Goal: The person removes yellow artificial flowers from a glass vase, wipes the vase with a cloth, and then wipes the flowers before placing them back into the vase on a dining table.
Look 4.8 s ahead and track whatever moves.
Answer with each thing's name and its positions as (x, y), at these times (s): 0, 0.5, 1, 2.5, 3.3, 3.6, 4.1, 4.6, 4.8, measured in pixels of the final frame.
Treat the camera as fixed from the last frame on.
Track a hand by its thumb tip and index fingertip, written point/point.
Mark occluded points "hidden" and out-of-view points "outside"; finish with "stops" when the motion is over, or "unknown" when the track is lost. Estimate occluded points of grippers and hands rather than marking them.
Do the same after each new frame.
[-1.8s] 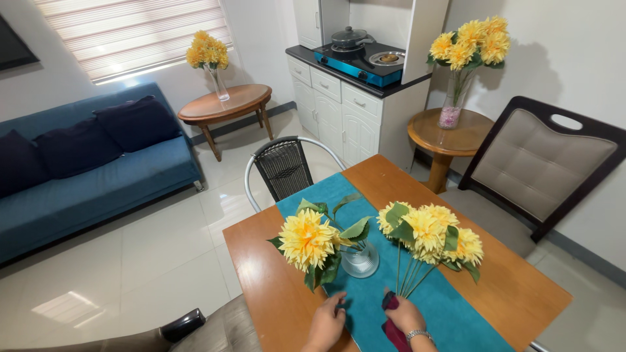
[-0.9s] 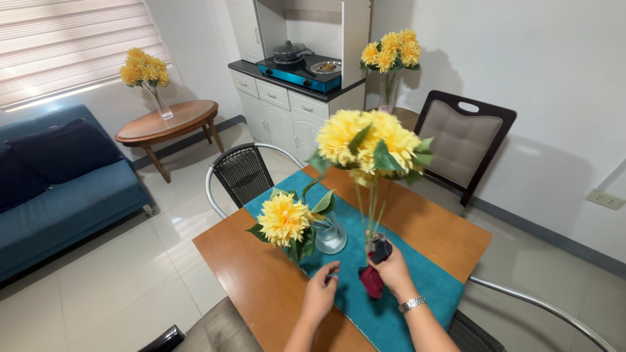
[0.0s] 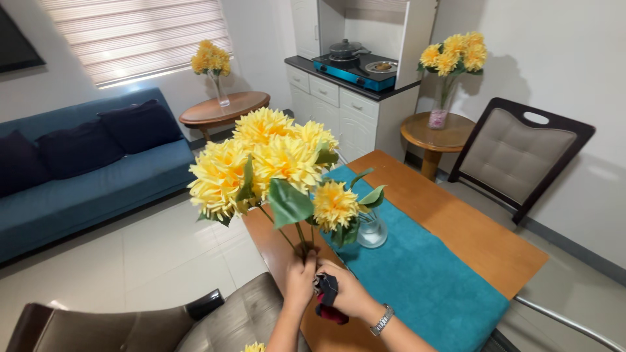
large bunch of yellow artificial flowers: (272, 186) (253, 206) (258, 200) (239, 208) (242, 210) (242, 205) (247, 202) (268, 195) (261, 199)
dark red and black cloth: (329, 299) (309, 251) (287, 258) (277, 258) (287, 252) (265, 250) (276, 245) (272, 243) (273, 253)
left hand: (311, 252)/(312, 248) (287, 270)/(291, 266) (270, 264)/(282, 257) (265, 269)/(278, 267) (258, 272)/(265, 258) (262, 271)/(285, 271) (258, 270)/(279, 263) (277, 272)/(290, 280) (257, 274)/(282, 266)
right hand: (318, 294)/(319, 283) (314, 235)/(308, 240) (278, 241)/(293, 217) (273, 246)/(273, 236) (287, 229)/(285, 221) (263, 249)/(262, 228) (284, 242)/(282, 217) (265, 233)/(272, 218) (270, 251)/(279, 233)

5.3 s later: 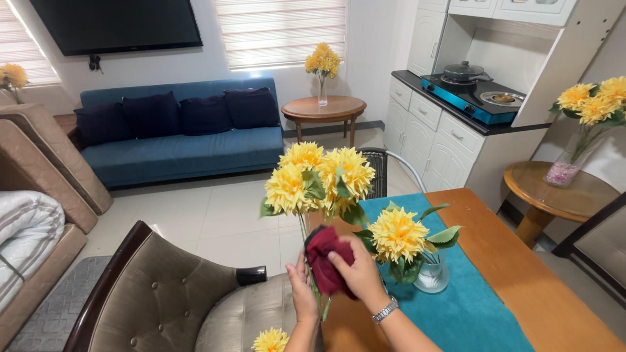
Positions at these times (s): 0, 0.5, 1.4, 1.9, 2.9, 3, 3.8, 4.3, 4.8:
large bunch of yellow artificial flowers: (318, 198) (317, 195) (290, 191) (280, 191) (298, 211) (299, 211) (332, 203) (350, 196) (347, 199)
dark red and black cloth: (327, 260) (324, 248) (342, 262) (327, 288) (361, 254) (364, 256) (384, 282) (430, 276) (418, 269)
small leafy bunch of yellow artificial flowers: (404, 239) (404, 239) (404, 239) (404, 239) (391, 231) (393, 233) (399, 243) (399, 239) (390, 245)
left hand: (288, 268)/(306, 250) (301, 269)/(317, 253) (293, 256)/(298, 243) (291, 249)/(301, 239) (306, 266)/(311, 270) (306, 267)/(312, 270) (331, 259)/(334, 260) (350, 252)/(353, 253) (348, 252)/(352, 253)
right hand: (330, 256)/(339, 242) (314, 242)/(325, 228) (343, 253)/(344, 241) (321, 281)/(318, 269) (362, 263)/(372, 242) (365, 266)/(374, 243) (389, 292)/(392, 283) (432, 272)/(446, 258) (421, 275)/(425, 265)

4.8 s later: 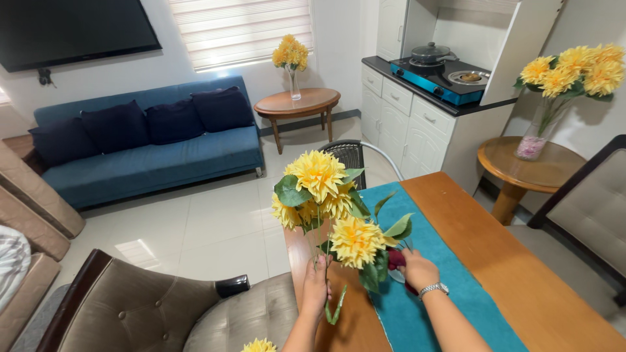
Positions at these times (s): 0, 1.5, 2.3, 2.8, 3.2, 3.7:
large bunch of yellow artificial flowers: (315, 201) (301, 216) (304, 218) (310, 217) (316, 216) (311, 220)
dark red and black cloth: (396, 262) (390, 281) (375, 250) (345, 245) (359, 243) (383, 229)
clear glass vase: (396, 271) (428, 291) stops
small leafy bunch of yellow artificial flowers: (365, 242) (357, 246) (343, 263) stops
left hand: (320, 258)/(326, 257) (306, 273)/(312, 270) (312, 283)/(317, 277) (313, 288)/(317, 280) (313, 291)/(315, 281) (306, 292)/(303, 280)
right hand: (399, 268)/(403, 258) (400, 272)/(394, 260) (385, 237)/(379, 235) (340, 232)/(356, 210) (355, 227)/(357, 223) (384, 220)/(396, 201)

